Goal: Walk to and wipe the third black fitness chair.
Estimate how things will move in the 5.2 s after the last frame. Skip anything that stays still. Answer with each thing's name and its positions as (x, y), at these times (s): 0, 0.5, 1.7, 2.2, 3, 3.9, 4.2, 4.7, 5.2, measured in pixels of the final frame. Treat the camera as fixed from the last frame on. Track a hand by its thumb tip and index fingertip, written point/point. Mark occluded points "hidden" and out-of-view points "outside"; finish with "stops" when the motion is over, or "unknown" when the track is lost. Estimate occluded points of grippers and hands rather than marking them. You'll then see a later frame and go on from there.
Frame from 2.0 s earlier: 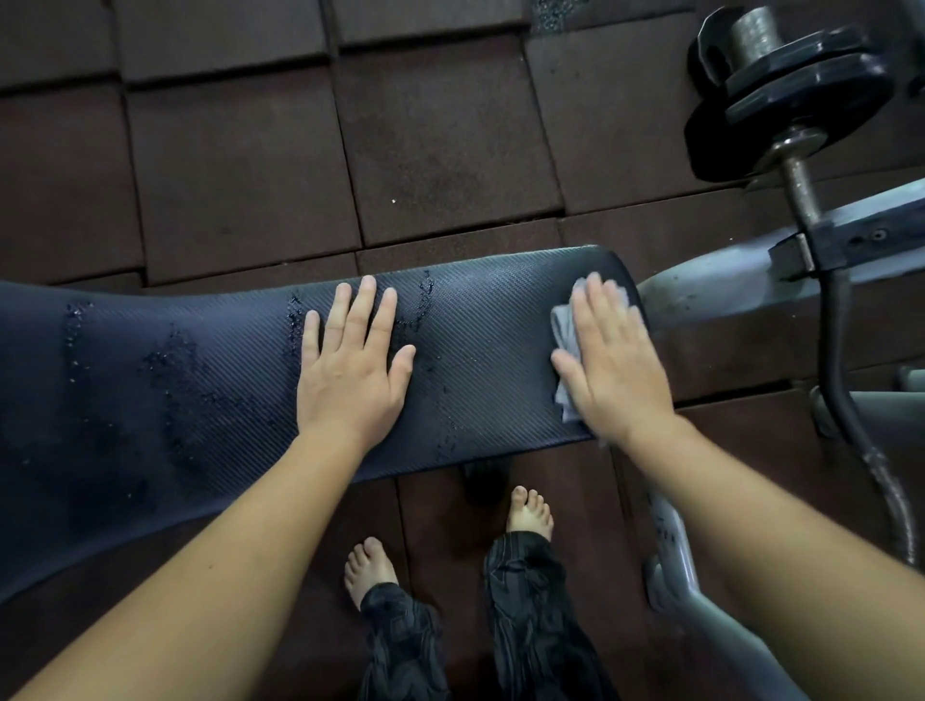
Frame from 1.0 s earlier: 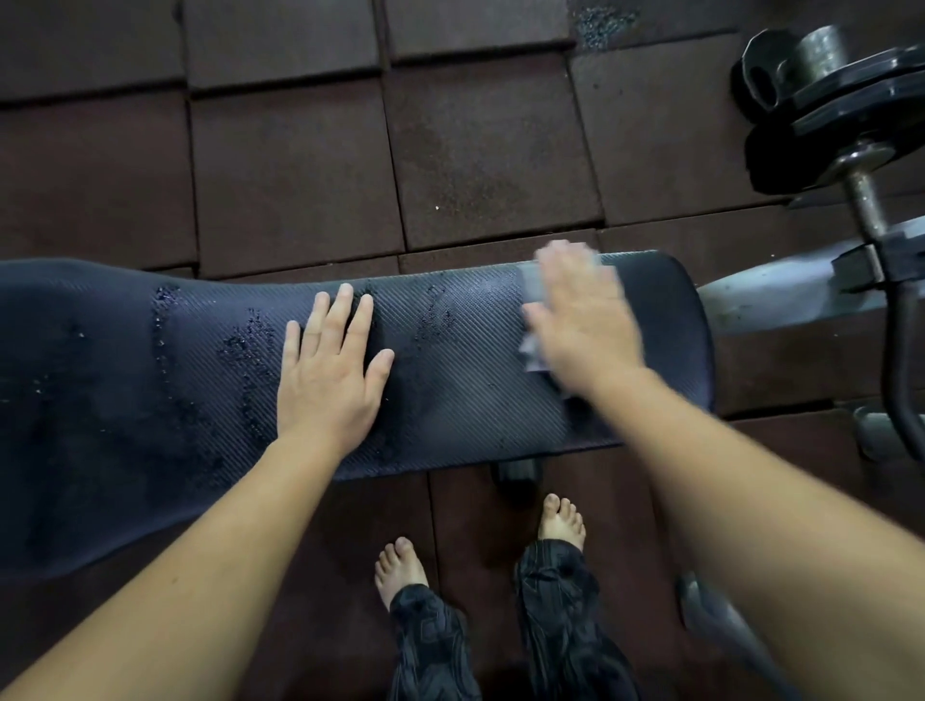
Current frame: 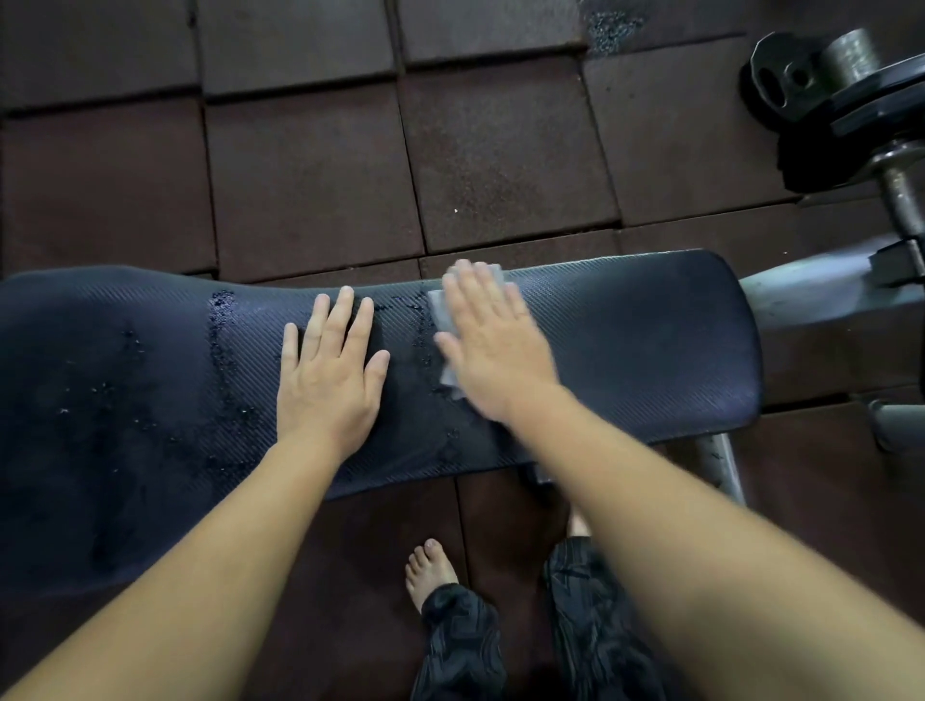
grey cleaning cloth: (471, 327) (440, 349) (668, 391) (440, 375) (397, 314) (427, 381) (285, 429) (206, 408) (181, 398)
left hand: (375, 352)/(356, 301) (372, 355)/(356, 305) (370, 383)/(351, 334) (308, 377)/(287, 324) (238, 365)/(220, 313) (217, 390)/(207, 335) (218, 391)/(205, 335) (135, 368)/(121, 317) (102, 374)/(87, 319)
right hand: (471, 328)/(489, 272) (421, 357)/(428, 299) (644, 384)/(683, 342) (430, 368)/(450, 313) (350, 314)/(375, 261) (400, 375)/(427, 321) (276, 444)/(284, 380) (184, 426)/(198, 363) (173, 409)/(182, 348)

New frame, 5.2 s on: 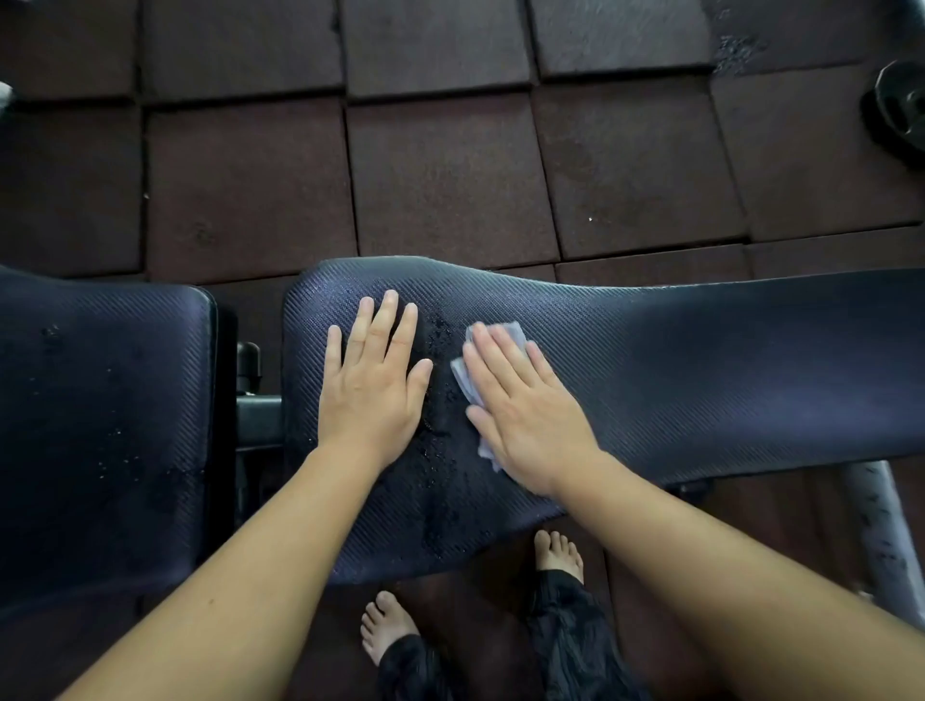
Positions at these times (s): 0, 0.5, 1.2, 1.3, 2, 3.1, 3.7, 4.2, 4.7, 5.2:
grey cleaning cloth: (494, 387) (456, 455) (540, 442) (554, 434) (384, 433) (360, 360) (341, 299) (340, 368) (343, 422) (443, 442)
left hand: (418, 361)/(398, 307) (396, 387)/(377, 333) (351, 449)/(332, 392) (349, 453)/(328, 396) (323, 428)/(293, 376) (287, 359)/(274, 327) (226, 356)/(283, 343) (222, 440)/(288, 413) (217, 475)/(297, 446) (266, 455)/(273, 426)
right hand: (490, 398)/(490, 339) (445, 474)/(441, 409) (520, 449)/(537, 393) (532, 434)/(561, 382) (377, 453)/(380, 389) (353, 377)/(343, 324) (333, 298)/(327, 252) (331, 391)/(327, 336) (334, 438)/(332, 380) (418, 458)/(434, 399)

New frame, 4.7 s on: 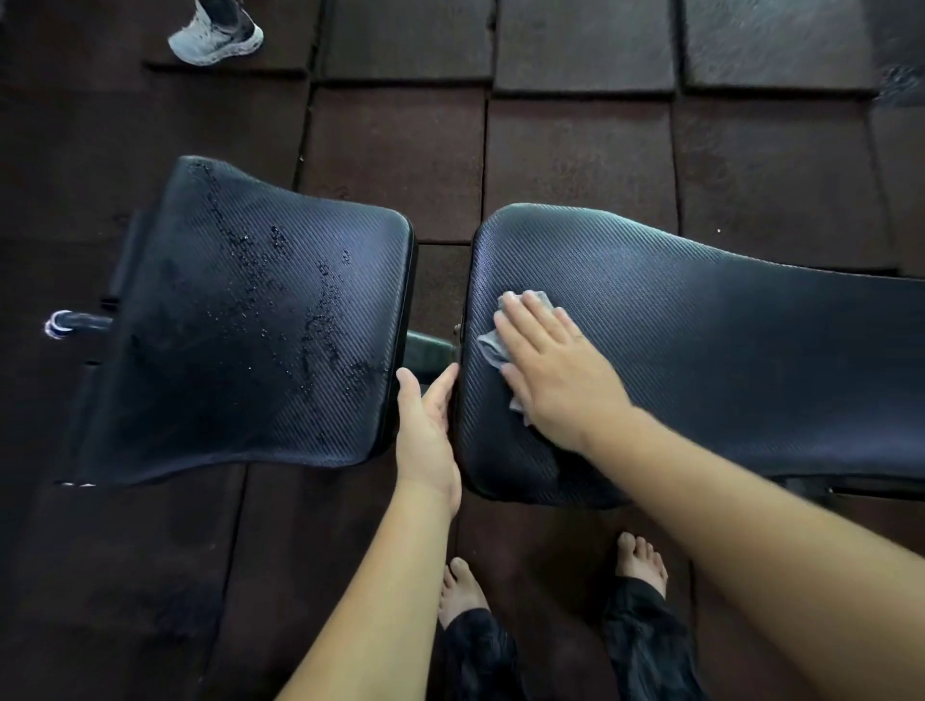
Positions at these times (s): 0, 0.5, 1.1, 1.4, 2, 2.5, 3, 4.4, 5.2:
grey cleaning cloth: (519, 350) (613, 385) (606, 359) (592, 392) (551, 387) (379, 312) (335, 269) (187, 298) (175, 202)
left hand: (409, 372)/(465, 368) (460, 360)/(453, 343) (513, 362)/(467, 332) (596, 411)/(550, 401) (558, 409)/(532, 406) (375, 340)/(350, 327) (256, 268)/(266, 264) (107, 241)/(130, 236) (50, 254)/(131, 263)
right hand: (512, 361)/(511, 311) (587, 395)/(606, 344) (572, 371)/(603, 326) (614, 364)/(606, 318) (572, 363)/(589, 363) (386, 261)/(380, 250) (292, 261)/(322, 220) (170, 318)/(184, 270) (139, 204)/(165, 176)

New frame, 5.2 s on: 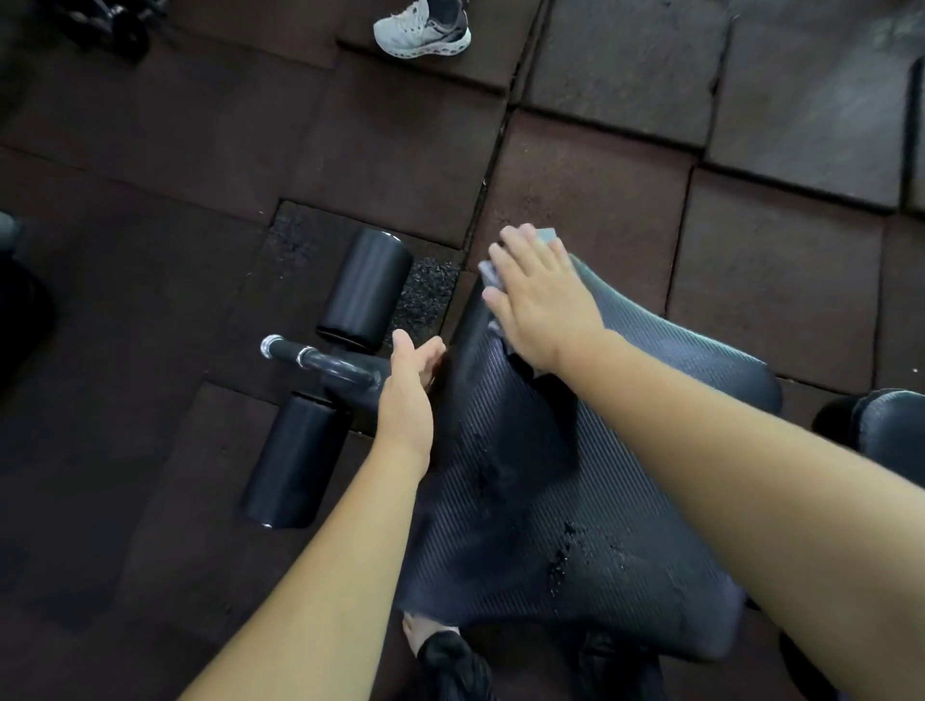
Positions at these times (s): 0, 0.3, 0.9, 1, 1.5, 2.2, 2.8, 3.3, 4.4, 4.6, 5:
grey cleaning cloth: (517, 289) (479, 389) (457, 433) (431, 477) (494, 456) (596, 570) (723, 534) (721, 460) (615, 458) (619, 467) (648, 446)
left hand: (399, 332)/(442, 338) (364, 372)/(423, 377) (327, 454)/(407, 456) (324, 457)/(405, 460) (389, 452)/(419, 440) (516, 463)/(493, 407) (530, 464)/(510, 406) (529, 431)/(505, 378) (580, 467)/(541, 436) (627, 489)/(575, 458) (643, 456)/(612, 453)
right hand: (490, 289)/(502, 252) (470, 395)/(459, 358) (431, 456)/(439, 431) (400, 519)/(413, 491) (458, 494)/(471, 426) (583, 588)/(588, 517) (721, 506)/(753, 459) (701, 422)/(730, 377) (613, 429)/(606, 360) (614, 429)/(616, 397) (663, 433)/(683, 424)

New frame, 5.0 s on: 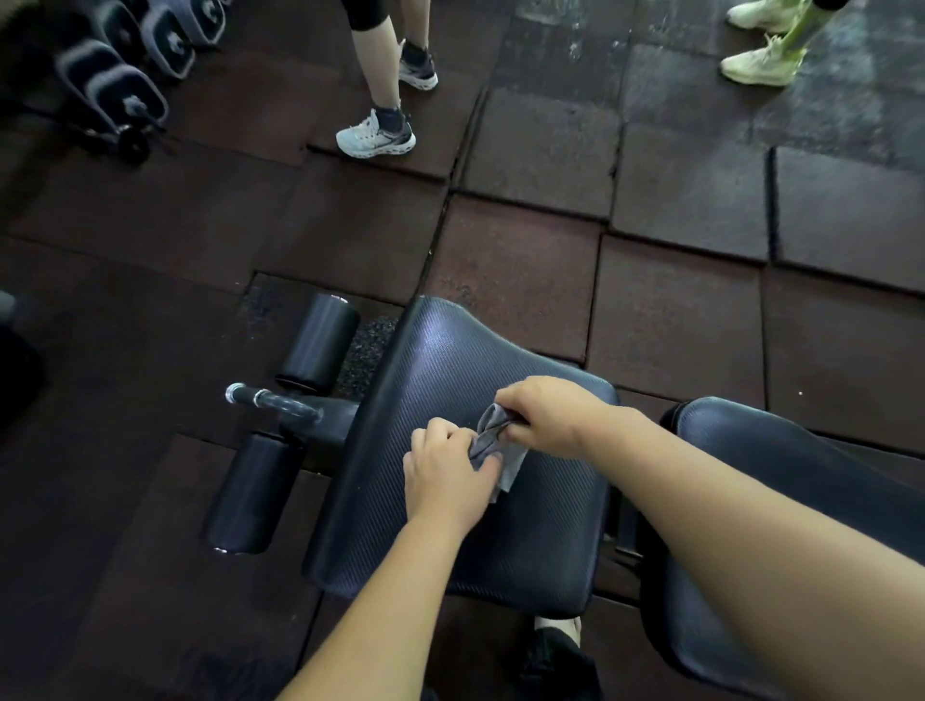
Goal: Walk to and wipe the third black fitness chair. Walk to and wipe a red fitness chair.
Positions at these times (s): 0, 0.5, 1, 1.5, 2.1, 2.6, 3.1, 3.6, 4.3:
grey cleaning cloth: (499, 444) (527, 420) outside hidden hidden hidden hidden hidden hidden
left hand: (496, 452)/(479, 453) (495, 394)/(534, 416) outside unknown
right hand: (507, 432)/(517, 424) (511, 471)/(514, 415) outside unknown

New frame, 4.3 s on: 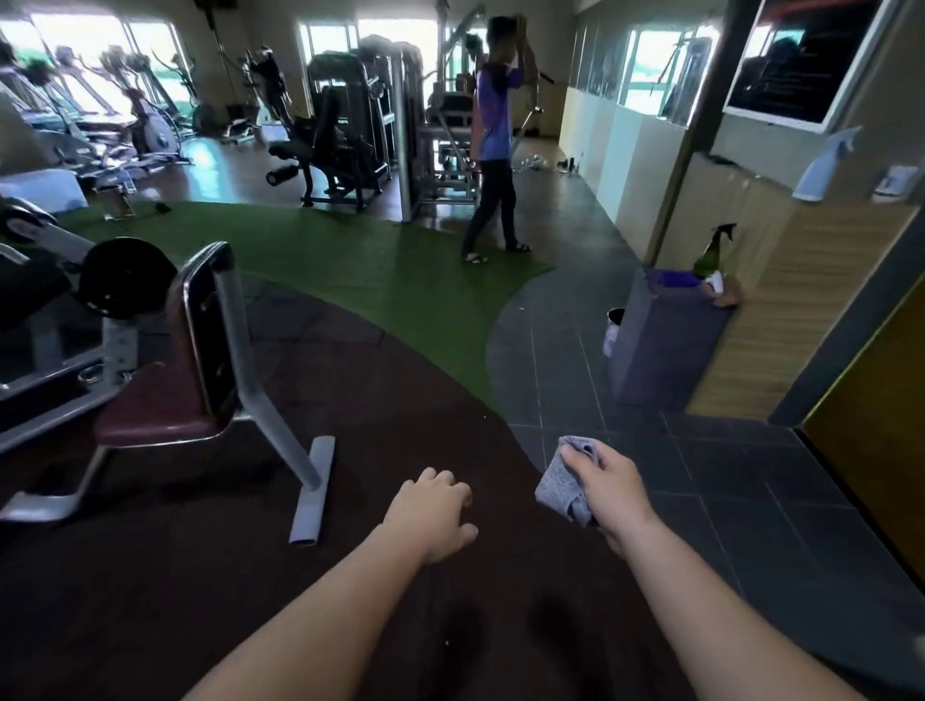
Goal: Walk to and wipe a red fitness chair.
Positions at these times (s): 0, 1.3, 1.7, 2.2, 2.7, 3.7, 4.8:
grey cleaning cloth: (567, 481) (395, 199) (303, 195) (196, 205) (126, 253) (123, 362) (113, 413)
left hand: (477, 511)/(468, 487) (373, 227)/(366, 228) (292, 221)/(283, 223) (201, 233)/(188, 238) (156, 265)/(143, 275) (137, 353)/(145, 353) (178, 388)/(183, 405)
right hand: (563, 442)/(558, 450) (390, 189)/(389, 193) (297, 188)/(298, 191) (179, 201)/(179, 202) (117, 252)/(116, 253) (107, 372)/(112, 370) (124, 409)/(96, 433)

